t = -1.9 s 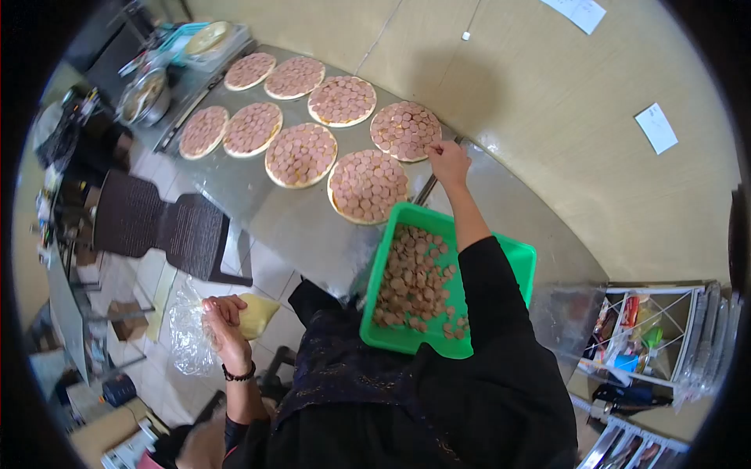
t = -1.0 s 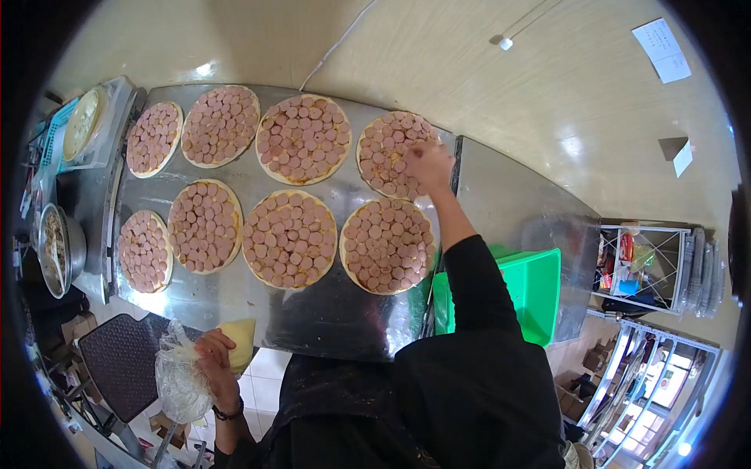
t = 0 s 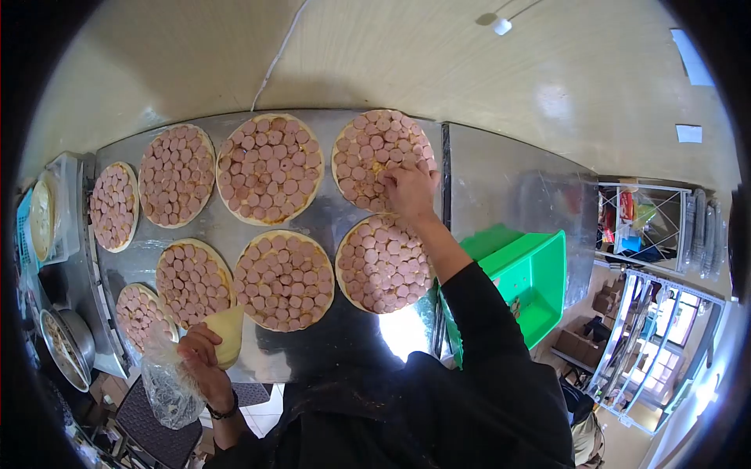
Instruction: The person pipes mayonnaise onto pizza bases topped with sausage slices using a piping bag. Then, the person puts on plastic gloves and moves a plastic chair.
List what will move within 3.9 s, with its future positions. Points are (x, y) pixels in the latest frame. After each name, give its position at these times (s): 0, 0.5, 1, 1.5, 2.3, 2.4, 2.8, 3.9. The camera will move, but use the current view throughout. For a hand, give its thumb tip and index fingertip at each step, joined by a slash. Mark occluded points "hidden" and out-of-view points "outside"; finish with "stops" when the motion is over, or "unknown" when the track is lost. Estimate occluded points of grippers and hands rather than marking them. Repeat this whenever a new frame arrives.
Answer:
right hand: (391, 180)/(390, 178) (395, 179)/(396, 175) (381, 184)/(382, 179) (405, 169)/(405, 165) (426, 166)/(420, 150) (425, 167)/(420, 152) (386, 177)/(409, 140) (351, 233)/(350, 195)

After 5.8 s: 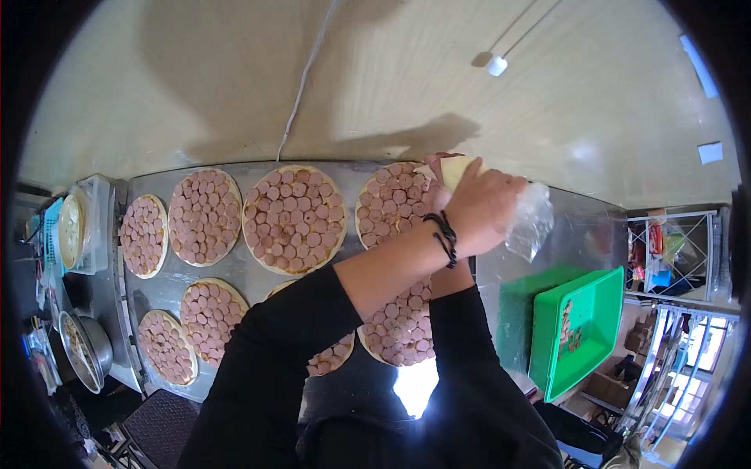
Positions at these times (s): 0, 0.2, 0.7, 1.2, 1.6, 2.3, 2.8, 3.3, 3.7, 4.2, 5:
clear piping bag of mayonnaise: (462, 174) (430, 162) (470, 181) (483, 190) (460, 180) (476, 203) (426, 182) (395, 176) (461, 221) (408, 205) (416, 225)
left hand: (506, 211)/(515, 194) (478, 195)/(488, 169) (476, 189)/(481, 160) (480, 199)/(486, 168) (467, 195)/(471, 171) (467, 208)/(468, 187) (436, 196)/(436, 173) (419, 195)/(423, 182) (520, 213)/(518, 208) (447, 162)/(445, 187) (437, 204)/(449, 195)
right hand: (456, 143)/(456, 144) (441, 138)/(441, 139) (441, 146)/(441, 145) (438, 156)/(438, 154) (437, 166)/(436, 163) (427, 183)/(425, 180) (438, 200)/(435, 195) (441, 212)/(436, 207) (452, 224)/(446, 218) (380, 215)/(393, 193) (404, 226)/(424, 208)

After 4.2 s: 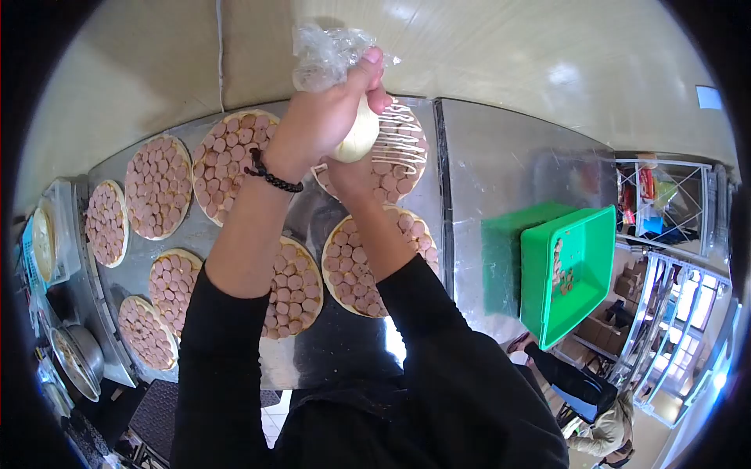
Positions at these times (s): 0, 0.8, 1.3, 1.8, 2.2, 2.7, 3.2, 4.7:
clear piping bag of mayonnaise: (356, 127) (369, 150) (411, 174) (432, 198) (432, 207) (468, 230) (424, 239) (449, 300)
left hand: (390, 62)/(393, 96) (385, 116)/(400, 106) (415, 144)/(427, 140) (448, 109)/(449, 144) (452, 170)/(448, 186) (468, 230)/(482, 216) (442, 237)/(446, 239) (449, 299)/(451, 297)
right hand: (330, 146)/(344, 120) (359, 156)/(381, 134) (390, 165)/(406, 146) (372, 224)/(392, 156) (400, 195)/(405, 174) (428, 207)/(431, 189) (386, 230)/(400, 203) (418, 279)/(425, 263)

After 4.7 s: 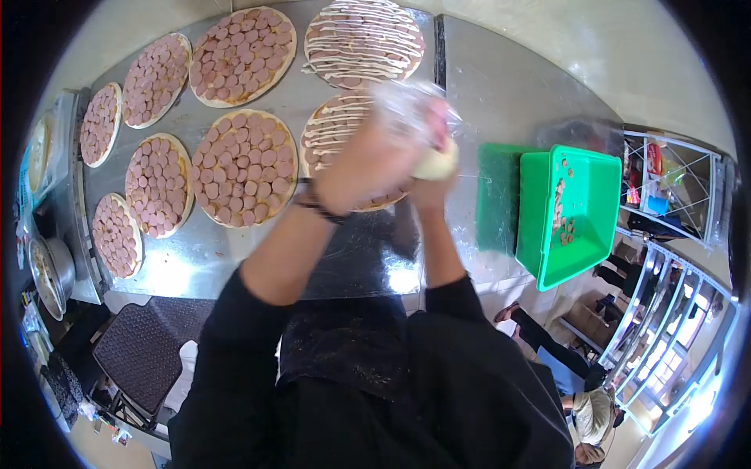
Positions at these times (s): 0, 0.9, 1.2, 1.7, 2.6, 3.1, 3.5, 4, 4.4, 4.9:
clear piping bag of mayonnaise: (434, 155) (440, 184) (376, 145) (187, 75) (193, 106) (244, 120) (243, 134) (253, 164) (254, 179) (206, 188)
left hand: (430, 111)/(434, 122) (454, 142)/(444, 165) (377, 26)/(381, 75) (160, 5)/(171, 32) (160, 57)/(170, 59) (184, 87)/(200, 92) (170, 95)/(187, 120) (187, 125)/(205, 146) (191, 151)/(202, 162) (180, 155)/(190, 159)
right hand: (401, 146)/(410, 131) (408, 165)/(422, 148) (338, 189)/(349, 118) (184, 100)/(203, 67) (220, 120)/(227, 103) (249, 125)/(260, 106) (249, 143)/(262, 123) (248, 157)/(260, 142) (252, 168)/(263, 152) (226, 191)/(233, 175)

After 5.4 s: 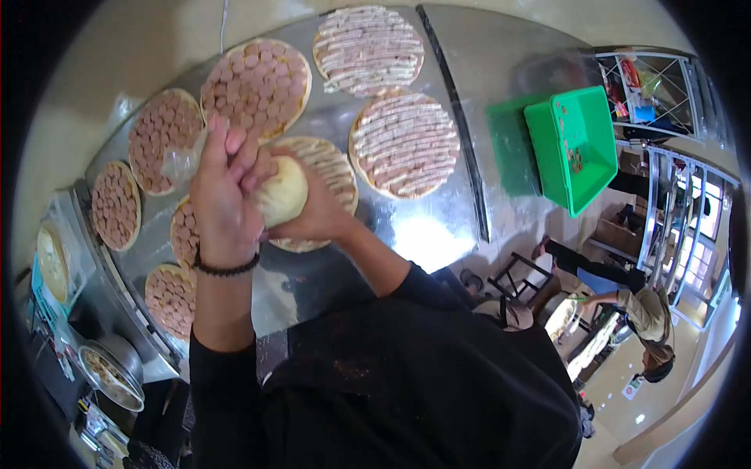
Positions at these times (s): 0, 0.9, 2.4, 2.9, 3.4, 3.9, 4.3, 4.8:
clear piping bag of mayonnaise: (277, 190) outside (195, 48) (204, 54) (276, 45) (263, 60) (252, 71) (237, 87)
left hand: (216, 118)/(229, 150) outside (182, 0)/(196, 5) (185, 5)/(199, 13) (220, 14)/(237, 13) (214, 29)/(230, 27) (210, 35)/(223, 38) (211, 48)/(224, 43)
right hand: (262, 234)/(262, 166) (220, 12)/(227, 2) (213, 58)/(222, 40) (222, 64)/(226, 47) (264, 56)/(270, 45) (248, 76)/(252, 65) (249, 89)/(251, 75) (243, 105)/(250, 90)

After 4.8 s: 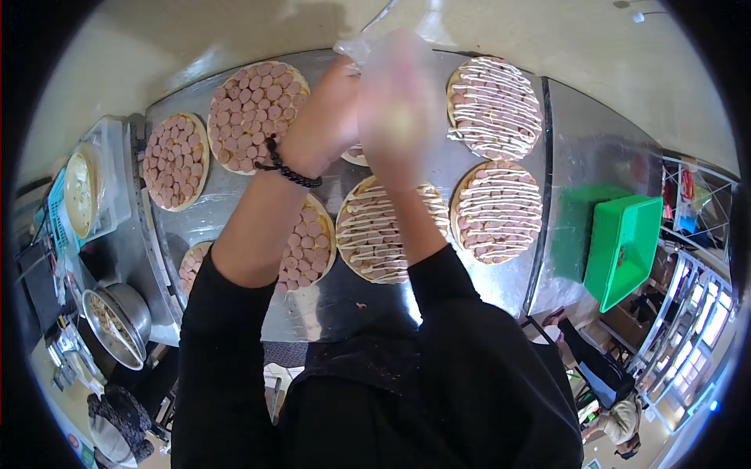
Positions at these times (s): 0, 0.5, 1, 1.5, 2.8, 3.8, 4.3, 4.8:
clear piping bag of mayonnaise: (397, 115) (309, 135) (166, 52) (206, 48) (194, 79) (236, 107) (193, 132) (217, 146)
left hand: (412, 70)/(423, 71) (262, 31)/(274, 65) unknown
right hand: (379, 126)/(390, 112) (275, 173)/(285, 113) (174, 65)/(183, 44) (215, 48)/(231, 31) (222, 88)/(231, 76) (250, 110)/(254, 99) (223, 138)/(235, 115) (229, 149)/(239, 121)

